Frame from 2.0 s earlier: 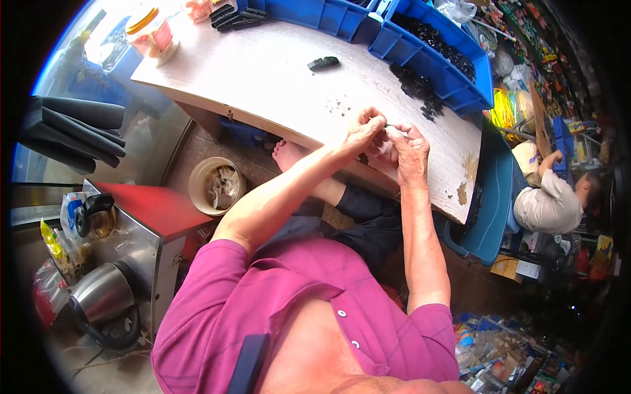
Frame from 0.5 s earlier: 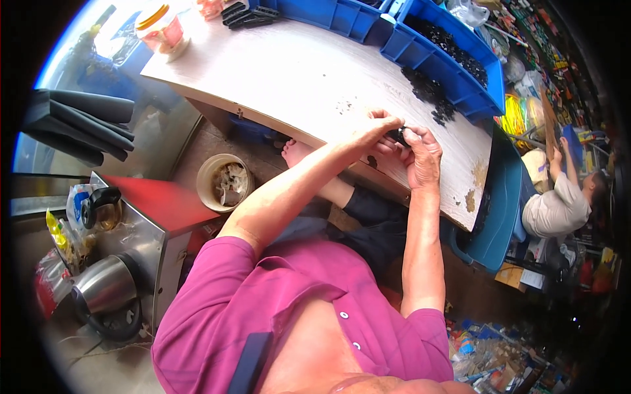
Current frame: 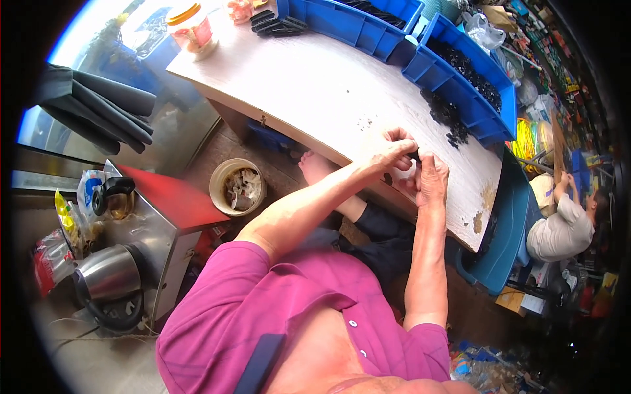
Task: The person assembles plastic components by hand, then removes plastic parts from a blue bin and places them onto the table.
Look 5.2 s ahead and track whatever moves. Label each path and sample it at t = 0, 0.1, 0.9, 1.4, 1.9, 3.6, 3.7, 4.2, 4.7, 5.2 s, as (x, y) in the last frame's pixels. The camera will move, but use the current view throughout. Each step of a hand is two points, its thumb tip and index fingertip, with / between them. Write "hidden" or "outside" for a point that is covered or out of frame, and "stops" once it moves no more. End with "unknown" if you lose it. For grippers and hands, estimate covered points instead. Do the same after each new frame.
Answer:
black oblong plastic housing: (413, 156) (415, 157) (426, 153) (486, 181) hidden hidden hidden hidden hidden hidden
black oblong plastic housing: hidden hidden hidden (308, 47) (351, 100) (372, 103) (372, 103) (396, 129) (413, 147) (417, 154)
left hand: (413, 141)/(411, 146) (415, 145)/(414, 149) (303, 41)/(312, 27) (313, 63)/(314, 56) (362, 98)/(367, 84) (417, 139)/(416, 143) (413, 141)/(410, 139) (395, 136)/(394, 125) (421, 155)/(421, 147) (416, 146)/(414, 149)
right hand: (426, 148)/(417, 159) (428, 148)/(418, 161) (440, 158)/(435, 173) (495, 187)/(484, 190) (457, 148)/(460, 148) (424, 151)/(425, 147) (424, 153)/(426, 150) (436, 149)/(435, 144) (430, 151)/(431, 148) (425, 148)/(419, 158)

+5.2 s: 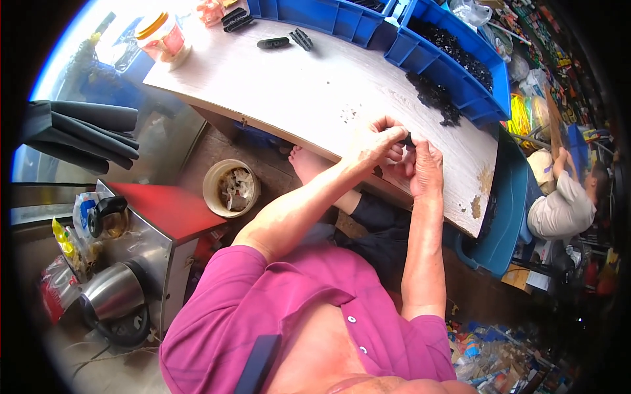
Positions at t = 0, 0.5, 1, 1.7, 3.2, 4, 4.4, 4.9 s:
black oblong plastic housing: (405, 141) (442, 146) hidden hidden hidden hidden hidden hidden
black oblong plastic housing: (273, 42) (299, 57) (322, 72) (316, 73) (343, 94) (390, 130) (394, 135) (400, 139)
small black plastic clip: hidden hidden hidden (417, 115) (402, 125) (400, 128) hidden hidden
left hand: (403, 132)/(402, 136) (295, 52)/(288, 38) (324, 76)/(320, 57) (407, 115)/(410, 121) (337, 101)/(336, 88) (401, 136)/(402, 129) (392, 123)/(390, 127) (393, 136)/(393, 129)
right hand: (413, 134)/(408, 144) (457, 150)/(447, 161) (461, 126)/(457, 137) (423, 123)/(420, 128) (412, 128)/(411, 128) (407, 132)/(408, 131) (405, 128)/(400, 137) (415, 133)/(402, 144)

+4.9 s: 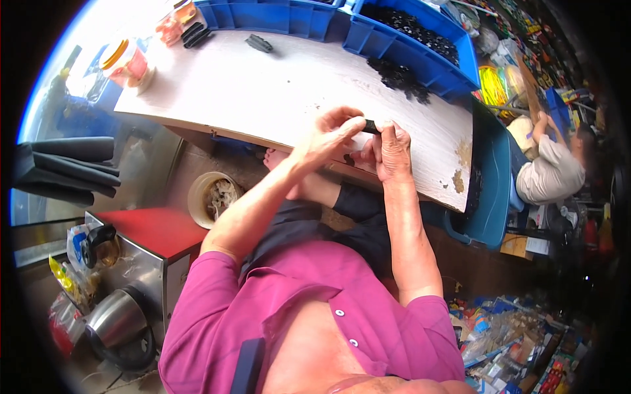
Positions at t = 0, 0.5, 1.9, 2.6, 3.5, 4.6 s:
black oblong plastic housing: (369, 126) (471, 134) hidden hidden hidden hidden
black oblong plastic housing: (257, 45) (257, 45) (257, 45) (257, 45) (257, 45) (325, 90)
black oblong plastic housing: (261, 40) (243, 40) (255, 47) stops
left hand: (361, 124)/(361, 117) (272, 52)/(275, 43) (354, 121)/(351, 113) (399, 108)/(395, 108) (393, 115)/(394, 113) (319, 95)/(315, 82)
right hand: (383, 118)/(373, 131) (473, 145)/(465, 151) (410, 103)/(414, 107) (400, 118)/(401, 119) (397, 124)/(399, 121) (400, 125)/(401, 124)

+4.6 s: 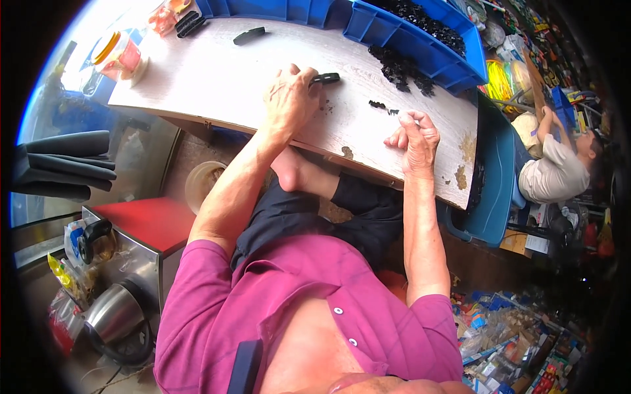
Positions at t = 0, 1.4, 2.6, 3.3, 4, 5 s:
black oblong plastic housing: (323, 79) (377, 126) hidden hidden hidden hidden
black oblong plastic housing: (249, 35) (249, 35) (249, 35) (271, 40) (353, 103) (370, 119)
small black plastic clip: (377, 104) (377, 104) (385, 119) (388, 117) (382, 104) hidden
left hand: (317, 84)/(313, 70) (374, 114)/(374, 117) (384, 110)/(383, 113) (265, 44)/(260, 46) (351, 108)/(349, 95) (366, 110)/(366, 112)
right hand: (402, 116)/(403, 115) (384, 117)/(383, 130) (395, 119)/(395, 119) (400, 120)/(400, 119) (394, 110)/(392, 107) (381, 111)/(376, 124)

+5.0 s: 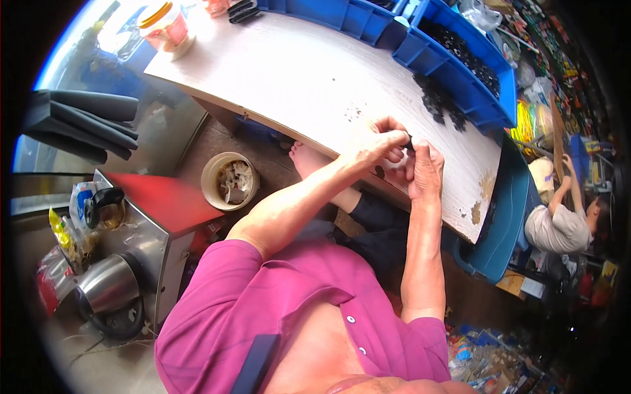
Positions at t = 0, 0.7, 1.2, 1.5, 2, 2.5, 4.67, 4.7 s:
black oblong plastic housing: (407, 144) (415, 145) (415, 138) (474, 156) hidden hidden hidden hidden
black oblong plastic housing: hidden hidden hidden hidden (356, 87) (358, 88) (408, 138) (408, 139)
black oblong plastic housing: hidden hidden (289, 43) (303, 52) (315, 55) stops
black oblong plastic housing: hidden hidden (286, 31) (300, 43) stops
black oblong plastic housing: hidden hidden (285, 23) (309, 35) stops
small black plastic clip: hidden hidden hidden hidden hidden (438, 122) (422, 140) (422, 140)
left hand: (403, 134)/(403, 136) (262, 13)/outside (292, 50)/(293, 30) (295, 68)/(303, 51) (349, 95)/(358, 80) (357, 91)/(357, 77) (417, 150)/(418, 141) (418, 150)/(419, 141)
right hand: (417, 138)/(410, 149) (434, 147)/(426, 162) (434, 142)/(426, 158) (483, 166)/(469, 170) (450, 132)/(452, 132) (438, 126)/(441, 128) (425, 147)/(427, 143) (424, 147)/(426, 144)

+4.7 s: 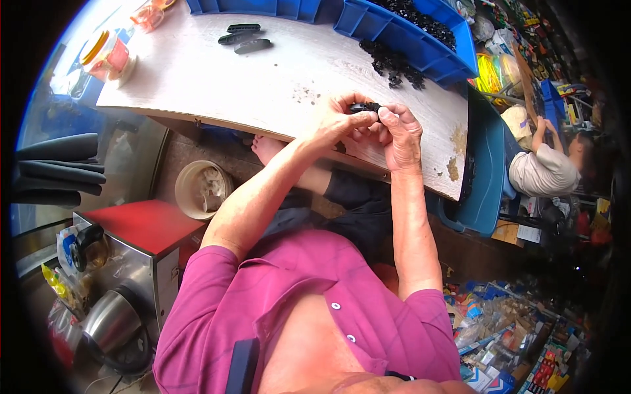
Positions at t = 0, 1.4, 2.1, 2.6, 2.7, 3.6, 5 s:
black oblong plastic housing: (364, 107) (452, 128) hidden hidden hidden hidden hidden
black oblong plastic housing: (253, 46) (253, 46) (253, 46) (253, 46) (253, 46) (279, 61) (372, 113)
left hand: (375, 117)/(375, 108) (370, 73)/(376, 67) (395, 111)/(393, 113) (381, 106)/(381, 105) (379, 105)/(378, 105) (274, 68)/(273, 54) (366, 101)/(363, 106)
right hand: (382, 113)/(384, 109) (463, 133)/(450, 141) (400, 112)/(398, 112) (390, 113)/(390, 108) (387, 112)/(389, 107) (392, 110)/(393, 110) (381, 104)/(379, 112)

